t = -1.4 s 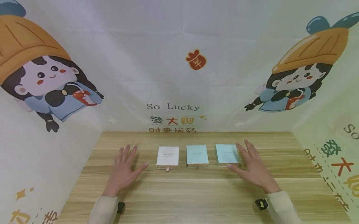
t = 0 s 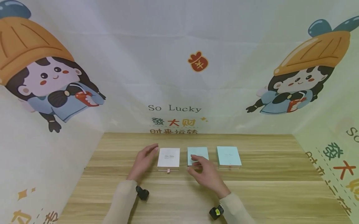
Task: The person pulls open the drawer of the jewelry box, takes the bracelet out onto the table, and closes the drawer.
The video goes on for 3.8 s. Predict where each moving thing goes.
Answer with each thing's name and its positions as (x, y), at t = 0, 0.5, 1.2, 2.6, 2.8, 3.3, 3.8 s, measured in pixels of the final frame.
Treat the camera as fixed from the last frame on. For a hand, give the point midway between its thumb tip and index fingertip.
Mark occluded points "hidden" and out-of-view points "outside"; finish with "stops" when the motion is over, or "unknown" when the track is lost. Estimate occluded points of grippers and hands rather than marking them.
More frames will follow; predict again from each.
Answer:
white jewelry box with drawer: (169, 159) (169, 159) (169, 158) (165, 165) (163, 167) (160, 174) (160, 180)
left hand: (155, 143) (159, 143) (160, 145) (152, 156) (150, 160) (148, 171) (149, 181)
right hand: (184, 158) (177, 161) (174, 164) (172, 162) (172, 162) (170, 163) (168, 165)

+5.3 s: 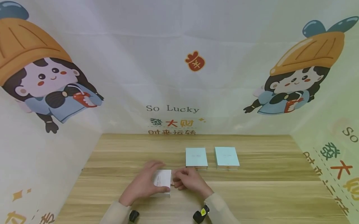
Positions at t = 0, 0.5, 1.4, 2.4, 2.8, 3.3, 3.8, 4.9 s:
right hand: (169, 169) (168, 177) (168, 179) (174, 178) (176, 178) (179, 179) (181, 179) (187, 179)

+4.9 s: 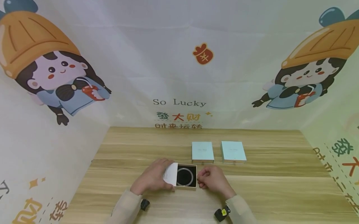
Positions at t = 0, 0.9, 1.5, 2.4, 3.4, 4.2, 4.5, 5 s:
pale bangle bracelet: (185, 177) (185, 177) (185, 177) (186, 178) (186, 178) (194, 168) (210, 153) (239, 150)
right hand: (193, 173) (196, 172) (190, 170) (180, 177) (180, 178) (187, 167) (201, 155) (226, 148)

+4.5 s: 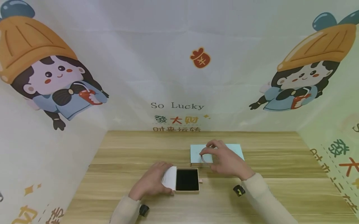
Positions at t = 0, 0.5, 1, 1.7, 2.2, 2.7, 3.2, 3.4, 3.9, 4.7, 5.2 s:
pale bangle bracelet: (209, 156) (237, 152) (266, 155) (273, 165) stops
right hand: (200, 157) (224, 150) (249, 151) (257, 160) (257, 160) (254, 157) (238, 157) (230, 159) (213, 165) (194, 174) (194, 176)

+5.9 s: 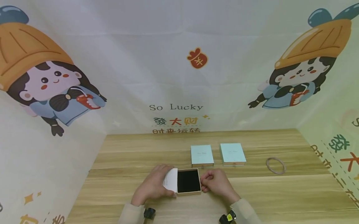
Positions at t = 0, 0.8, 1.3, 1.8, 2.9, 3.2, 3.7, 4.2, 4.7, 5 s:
white jewelry box with drawer: (175, 182) (174, 181) (174, 181) (172, 181) (172, 181) (171, 181) (169, 181) stops
right hand: (196, 176) (195, 176) (193, 176) (190, 177) (186, 178) (183, 177) (177, 177) stops

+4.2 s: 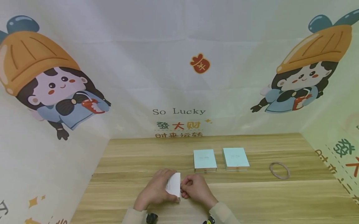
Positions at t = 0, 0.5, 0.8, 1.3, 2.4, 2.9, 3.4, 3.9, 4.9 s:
white jewelry box with drawer: (171, 185) (171, 186) (170, 185) (168, 186) (168, 186) (167, 186) (163, 184) (157, 184) (157, 184)
left hand: (174, 180) (173, 180) (172, 173) (159, 174) (158, 184) (154, 182) (149, 174) (146, 169) (155, 159)
right hand: (177, 182) (176, 182) (178, 180) (177, 172) (172, 177) (173, 178) (171, 181) (164, 187) (176, 174)

